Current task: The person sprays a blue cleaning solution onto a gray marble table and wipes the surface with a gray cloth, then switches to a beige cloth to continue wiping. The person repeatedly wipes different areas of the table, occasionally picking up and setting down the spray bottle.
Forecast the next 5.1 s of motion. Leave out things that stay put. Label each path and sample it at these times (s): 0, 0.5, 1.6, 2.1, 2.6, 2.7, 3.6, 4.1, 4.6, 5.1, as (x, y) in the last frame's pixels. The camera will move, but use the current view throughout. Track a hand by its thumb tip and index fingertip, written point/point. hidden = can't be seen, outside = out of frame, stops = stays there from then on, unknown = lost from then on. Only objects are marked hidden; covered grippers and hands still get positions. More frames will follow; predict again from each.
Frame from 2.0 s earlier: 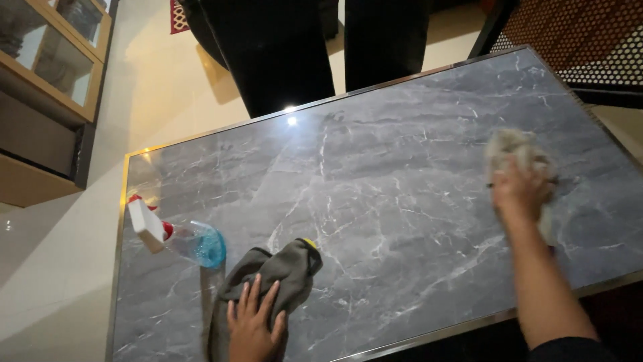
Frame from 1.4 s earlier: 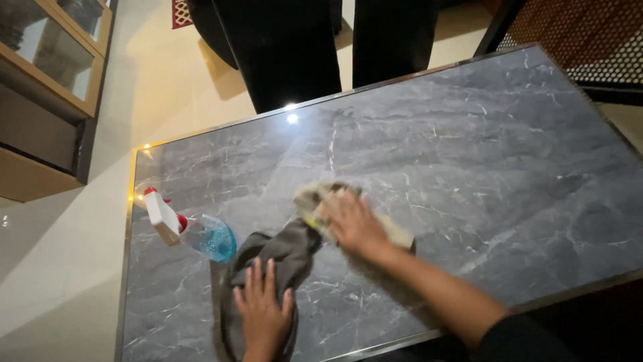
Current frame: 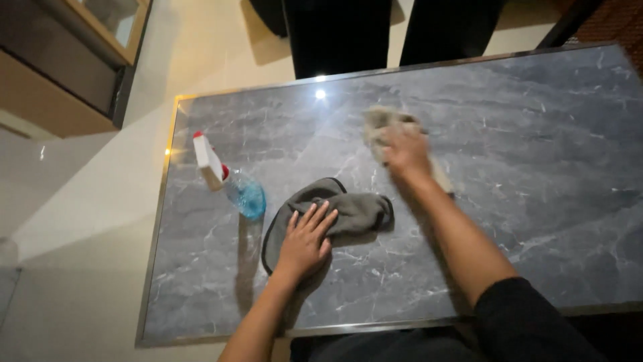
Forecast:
spray bottle with blue cleaner: (234, 184) (234, 184) (234, 184) (234, 184) (234, 184) (235, 182) (312, 159) (343, 159) (409, 146) (414, 153)
gray and yellow cloth: (320, 217) (263, 267) (379, 279) (241, 271) (202, 232) (205, 225) (259, 180) (291, 176) (346, 180) (271, 250)
beige cloth: (402, 144) (354, 227) (481, 220) (344, 264) (335, 193) (350, 170) (365, 204) (390, 207) (424, 218) (353, 249)
left hand: (325, 243)/(336, 213) (270, 286)/(280, 254) (378, 308)/(398, 279) (269, 279)/(251, 251) (242, 230)/(215, 209) (252, 227)/(219, 199) (303, 194)/(280, 164) (333, 193)/(313, 165) (385, 201)/(368, 163) (311, 260)/(292, 229)
right hand: (388, 149)/(387, 130) (344, 245)/(328, 226) (463, 229)/(467, 203) (337, 285)/(324, 263) (331, 204)/(322, 188) (342, 180)/(336, 161) (347, 220)/(345, 194) (380, 226)/(374, 203) (409, 233)/(414, 210) (338, 271)/(328, 244)

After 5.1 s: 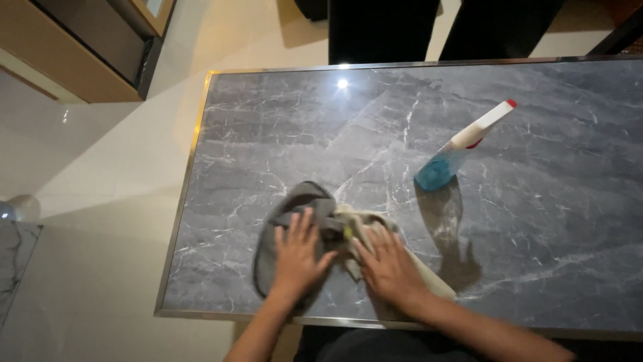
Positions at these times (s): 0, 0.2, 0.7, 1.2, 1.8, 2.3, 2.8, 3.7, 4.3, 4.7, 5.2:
gray and yellow cloth: (295, 237) (253, 230) (309, 152) (246, 153) (248, 257) (322, 277) (368, 292) (192, 266) (300, 258) (346, 251) (340, 250)
beige cloth: (380, 246) (336, 213) (386, 130) (384, 144) (329, 254) (415, 289) (459, 274) (364, 293) (399, 272) (444, 261) (475, 264)
left hand: (335, 252)/(319, 219) (292, 235)/(271, 213) (342, 165)/(324, 140) (269, 159)/(262, 138) (281, 266)/(268, 242) (344, 331)/(350, 297) (374, 332)/(391, 312) (225, 260)/(195, 248) (336, 287)/(316, 251) (374, 286)/(365, 247) (356, 284)/(359, 253)
right hand: (361, 266)/(355, 239) (325, 230)/(311, 210) (370, 139)/(375, 120) (367, 156)/(372, 134) (314, 277)/(299, 251) (417, 309)/(405, 301) (451, 297)/(449, 289) (350, 318)/(334, 298) (398, 286)/(385, 267) (443, 268)/(431, 241) (488, 275)/(473, 248)

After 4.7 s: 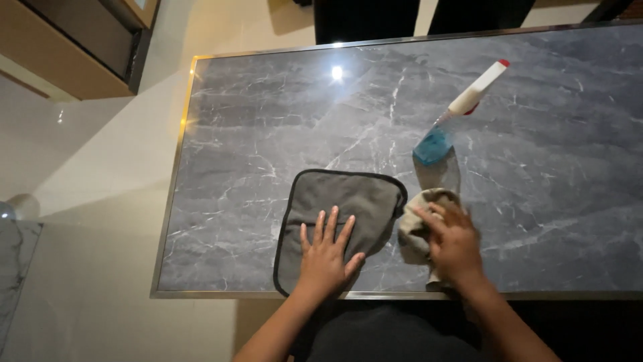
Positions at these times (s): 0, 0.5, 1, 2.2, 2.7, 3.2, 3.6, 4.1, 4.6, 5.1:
gray and yellow cloth: (335, 223) (328, 222) (340, 221) (235, 223) (187, 224) (195, 158) (198, 118) (210, 78) (302, 80) (284, 105)
beige cloth: (430, 227) (461, 229) (526, 213) (404, 222) (348, 238) (337, 223) (327, 212) (329, 195) (333, 204) (380, 178)
left hand: (363, 255)/(352, 218) (345, 254)/(347, 224) (360, 256)/(362, 224) (271, 230)/(250, 207) (217, 214)/(189, 200) (228, 155)/(203, 138) (230, 116)/(208, 100) (238, 75)/(218, 60) (331, 90)/(319, 67) (306, 123)/(302, 99)
right hand: (430, 235)/(417, 209) (473, 239)/(458, 214) (517, 213)/(522, 189) (401, 236)/(392, 212) (347, 251)/(328, 230) (337, 243)/(319, 222) (330, 235)/(309, 214) (325, 226)/(307, 207) (330, 233)/(313, 213) (383, 201)/(369, 179)

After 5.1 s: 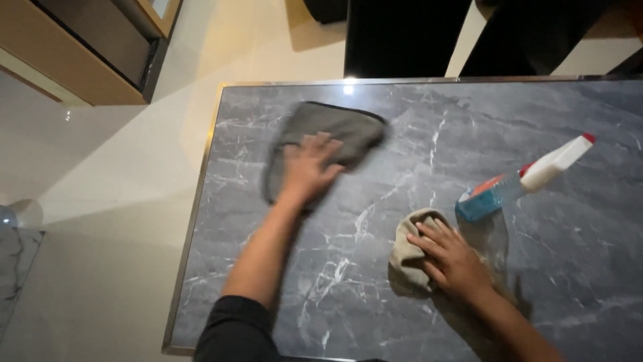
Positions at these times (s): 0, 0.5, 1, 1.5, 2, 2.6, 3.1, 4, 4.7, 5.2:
gray and yellow cloth: (318, 149) (290, 196) (392, 308) (477, 319) (449, 319) (466, 300) (451, 314) (562, 304) (447, 299) (424, 291)
beige cloth: (430, 249) (430, 265) (520, 279) (301, 287) (300, 280) (240, 298) stops
left hand: (340, 170)/(338, 144) (319, 213)/(308, 186) (399, 354)/(419, 320) outside/(483, 345) (319, 304)/(306, 278) (268, 302)/(268, 275) (445, 276)/(456, 252) (473, 304)/(472, 276) (406, 272)/(386, 237) (431, 336)/(429, 276)
right hand: (422, 263)/(409, 238) (418, 281)/(403, 255) (510, 274)/(503, 254) (281, 320)/(270, 317) (400, 353)/(384, 319) (486, 291)/(474, 277) (439, 327)/(430, 309) (597, 308)/(599, 300) (537, 314)/(584, 289) (439, 328)/(431, 294)

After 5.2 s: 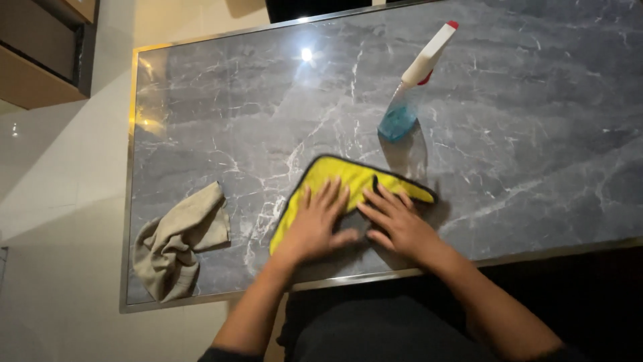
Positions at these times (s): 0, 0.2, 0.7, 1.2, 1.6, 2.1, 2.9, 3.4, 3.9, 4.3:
gray and yellow cloth: (350, 206) (363, 240) (349, 230) (400, 240) (440, 206) (300, 229) (391, 219) (491, 195) (391, 209) (335, 253)
left hand: (357, 242)/(350, 191) (350, 291)/(360, 244) (331, 211)/(331, 184) (403, 250)/(398, 210) (436, 219)/(436, 178) (298, 237)/(282, 200) (382, 226)/(373, 185) (483, 193)/(493, 158) (382, 221)/(381, 183) (330, 269)/(310, 231)
right hand: (369, 237)/(358, 209) (389, 267)/(379, 253) (367, 220)/(363, 189) (396, 252)/(391, 226) (442, 204)/(435, 185) (302, 235)/(293, 207) (387, 224)/(380, 200) (489, 193)/(492, 170) (383, 216)/(375, 188) (327, 274)/(315, 241)

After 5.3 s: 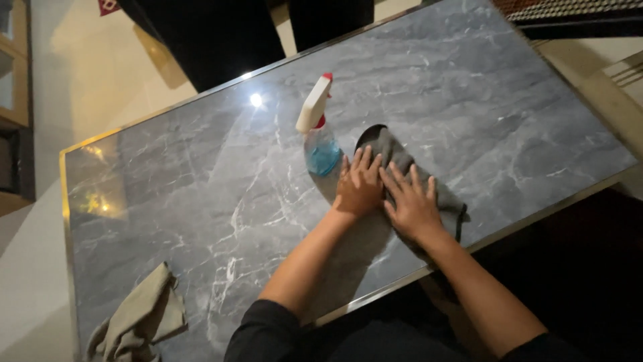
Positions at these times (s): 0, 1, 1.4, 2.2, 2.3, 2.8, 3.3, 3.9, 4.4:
spray bottle with blue cleaner: (318, 138) (318, 138) (318, 138) (368, 151) (377, 149) (322, 162) (317, 162) (243, 195) (202, 226)
gray and yellow cloth: (410, 183) (392, 189) (465, 159) (411, 143) (417, 146) (557, 118) (552, 120) (353, 105) (320, 132)
left hand: (383, 177)/(382, 156) (359, 200)/(360, 182) (334, 138)/(290, 87) (392, 127)/(394, 101) (405, 126)/(406, 107) (353, 133)/(343, 131) (343, 136)/(342, 126) (249, 172)/(233, 147) (204, 201)/(184, 183)
right hand: (387, 203)/(382, 171) (368, 204)/(366, 176) (451, 163)/(458, 140) (386, 157)/(397, 128) (391, 159)/(402, 129) (534, 112)/(561, 102) (526, 112)/(552, 101) (332, 120)/(343, 96) (312, 136)/(308, 126)

